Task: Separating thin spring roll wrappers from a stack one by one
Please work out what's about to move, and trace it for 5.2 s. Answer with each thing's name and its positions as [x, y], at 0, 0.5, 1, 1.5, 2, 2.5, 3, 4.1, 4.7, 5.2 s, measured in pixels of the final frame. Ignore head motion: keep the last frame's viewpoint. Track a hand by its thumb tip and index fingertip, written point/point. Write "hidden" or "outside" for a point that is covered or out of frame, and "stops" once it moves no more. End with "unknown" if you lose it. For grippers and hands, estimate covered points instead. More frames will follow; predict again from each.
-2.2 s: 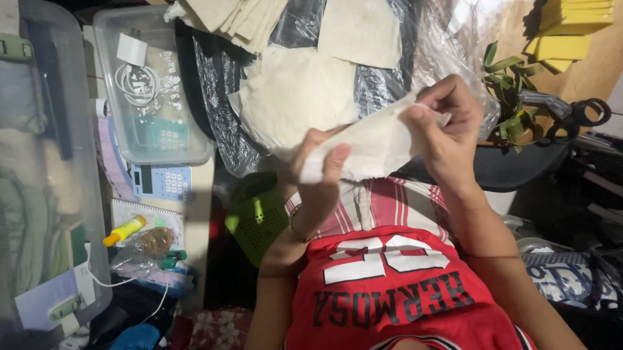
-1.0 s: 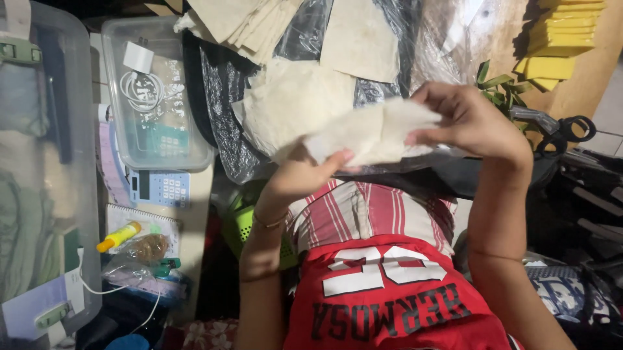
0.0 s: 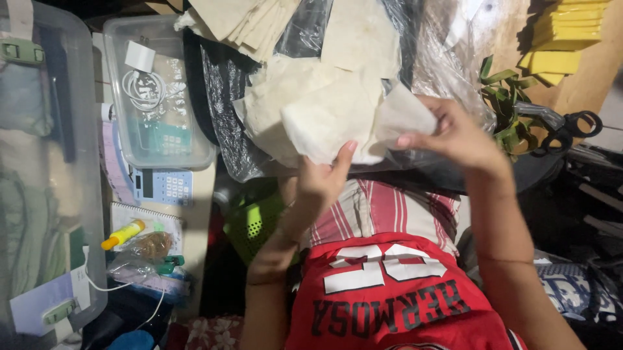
wedge-shaped stack of spring roll wrappers: [333, 119] [342, 129] [334, 118] [329, 117] [356, 117] [353, 118] [356, 113] [343, 163] [228, 190] [235, 185]
single thin spring roll wrapper: [402, 117] [392, 110] [398, 98] [395, 106] [406, 109] [420, 124] [417, 134] [459, 79] [317, 130] [315, 127]
left hand: [360, 146]/[334, 132] [366, 145]/[348, 123] [352, 139]/[330, 117] [327, 136]/[305, 115] [365, 142]/[345, 121] [371, 145]/[355, 108] [396, 145]/[360, 114] [340, 188]/[358, 171] [243, 216]/[225, 182] [257, 204]/[240, 194]
right hand: [396, 159]/[395, 132] [365, 118]/[375, 112] [409, 112]/[406, 100] [415, 114]/[402, 104] [403, 107]/[404, 103] [403, 136]/[412, 120] [393, 124]/[408, 119] [433, 95]/[446, 78] [317, 110]/[328, 100] [322, 133]/[324, 112]

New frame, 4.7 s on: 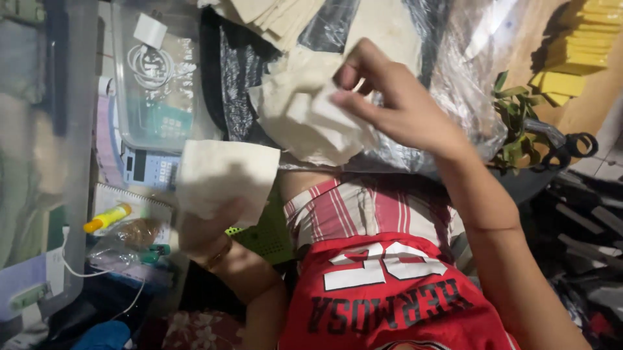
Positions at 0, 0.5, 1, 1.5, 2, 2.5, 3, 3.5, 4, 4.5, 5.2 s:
wedge-shaped stack of spring roll wrappers: [227, 178] [233, 174] [237, 169] [234, 166] [234, 165] [241, 163] [249, 142] [275, 149] [234, 118] [214, 146] [242, 137]
single thin spring roll wrapper: [336, 122] [328, 120] [330, 119] [326, 118] [328, 127] [323, 147] [312, 126] [331, 146] [310, 106] [320, 93] [310, 111]
left hand: [241, 206]/[225, 170] [255, 195]/[237, 184] [262, 192]/[242, 169] [259, 186]/[241, 171] [253, 179]/[233, 165] [268, 183]/[240, 154] [264, 158]/[261, 155] [291, 158]/[274, 133] [257, 140]/[236, 109] [222, 155]/[234, 138] [242, 138]/[232, 118]
right hand: [339, 102]/[351, 93] [335, 127]/[338, 106] [335, 128]/[349, 99] [327, 125]/[336, 118] [346, 120]/[332, 118] [329, 143]/[313, 134] [315, 142]/[318, 114] [325, 130]/[328, 132] [332, 82]/[330, 69] [343, 88]/[302, 72] [325, 95]/[313, 80]

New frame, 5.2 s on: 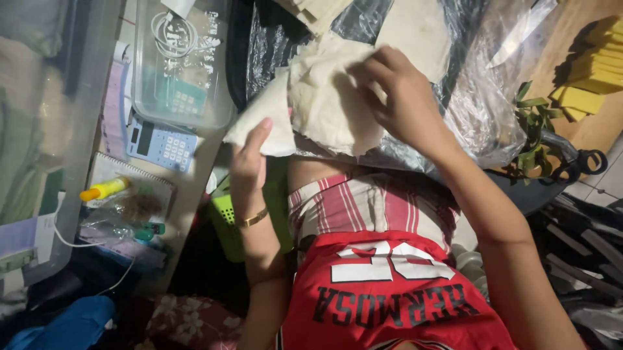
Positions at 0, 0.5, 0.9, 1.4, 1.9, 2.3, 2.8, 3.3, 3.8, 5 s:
wedge-shaped stack of spring roll wrappers: [266, 121] [257, 119] [326, 132] [388, 112] [438, 118] [447, 135] [454, 163] [436, 165] [450, 127] [450, 161]
left hand: [267, 122]/[258, 101] [259, 125]/[265, 100] [341, 166]/[338, 144] [371, 130]/[369, 107] [422, 162]/[440, 148] [449, 166]/[450, 141] [442, 153]/[441, 144] [434, 153]/[437, 136] [450, 154]/[446, 139] [416, 175]/[424, 144]
right hand: [358, 88]/[348, 70] [338, 85]/[332, 69] [379, 116]/[380, 74] [438, 120]/[453, 100] [441, 139]/[447, 143] [463, 153]/[455, 166] [491, 139]/[484, 154] [472, 146]/[468, 148] [458, 150]/[459, 153] [473, 148]/[494, 124]

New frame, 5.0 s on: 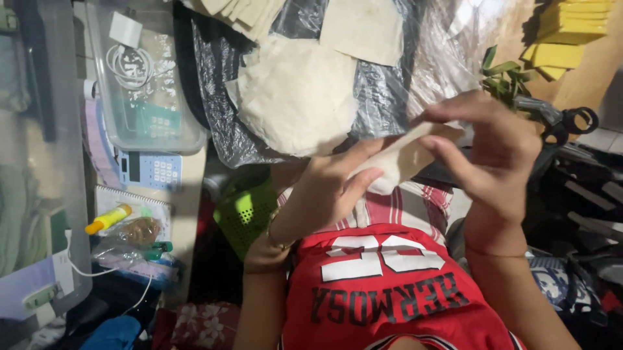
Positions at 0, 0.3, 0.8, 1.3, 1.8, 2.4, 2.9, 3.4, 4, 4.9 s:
wedge-shaped stack of spring roll wrappers: [404, 156] [409, 154] [402, 118] [396, 132] [367, 126] [397, 110] [408, 127] [397, 152] [388, 151] [393, 121]
left hand: [377, 172]/[379, 140] [393, 173]/[401, 147] [393, 160]/[402, 148] [396, 173]/[392, 159] [358, 117]/[355, 120] [373, 149]/[377, 97] [380, 157]/[371, 131] [377, 148]/[359, 104] [387, 152]/[379, 103] [393, 149]/[392, 127]
right hand: [422, 140]/[439, 112] [431, 146]/[430, 144] [401, 160]/[416, 148] [407, 159]/[419, 151] [368, 171]/[383, 152] [382, 147]/[414, 121] [393, 159]/[425, 139] [419, 156]/[430, 134] [413, 139]/[418, 133] [418, 129]/[419, 127]

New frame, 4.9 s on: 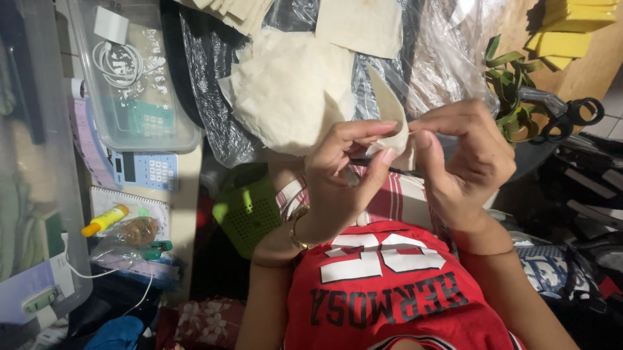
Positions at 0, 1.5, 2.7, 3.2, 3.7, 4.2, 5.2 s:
wedge-shaped stack of spring roll wrappers: [389, 122] [369, 130] [365, 136] [365, 116] [349, 131] [203, 152] [327, 110]
single thin spring roll wrapper: hidden hidden [416, 107] [386, 119] [416, 82] [392, 79] hidden
left hand: [390, 150]/[389, 128] [368, 146]/[380, 106] [349, 135]/[365, 119] [358, 134]/[357, 142] [314, 135]/[322, 145] [201, 184]/[191, 173] [292, 144]/[319, 86]
right hand: [416, 130]/[417, 128] [380, 124]/[392, 105] [415, 101]/[420, 94] [365, 130]/[373, 116] [433, 66]/[435, 68] [393, 66]/[406, 67] [351, 148]/[346, 136]

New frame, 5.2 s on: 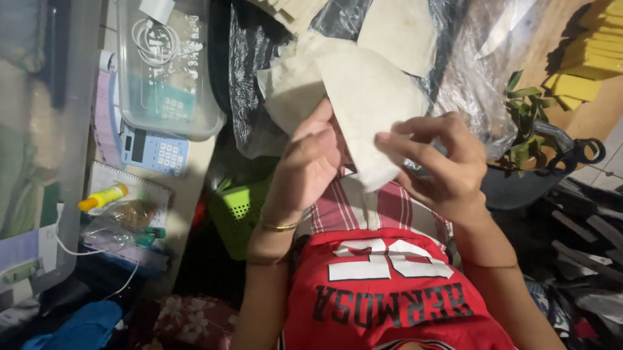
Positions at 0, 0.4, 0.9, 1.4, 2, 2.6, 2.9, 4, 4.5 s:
wedge-shaped stack of spring roll wrappers: [370, 109] [415, 138] [418, 138] [410, 168] [417, 162] [425, 149] [420, 152] [425, 140] [399, 115]
left hand: [338, 133]/[363, 87] [395, 156]/[371, 102] [423, 187]/[421, 159] [392, 160]/[398, 149] [392, 151]/[402, 144] [409, 162]/[407, 132] [407, 162]/[401, 131] [385, 162]/[382, 156] [395, 155]/[393, 159]
right hand: [384, 149]/[385, 135] [420, 154]/[421, 153] [438, 174]/[420, 162] [422, 165]/[432, 151] [435, 164]/[445, 159] [450, 133]/[463, 133] [447, 131]/[452, 122] [490, 137]/[525, 123] [434, 177]/[450, 160]

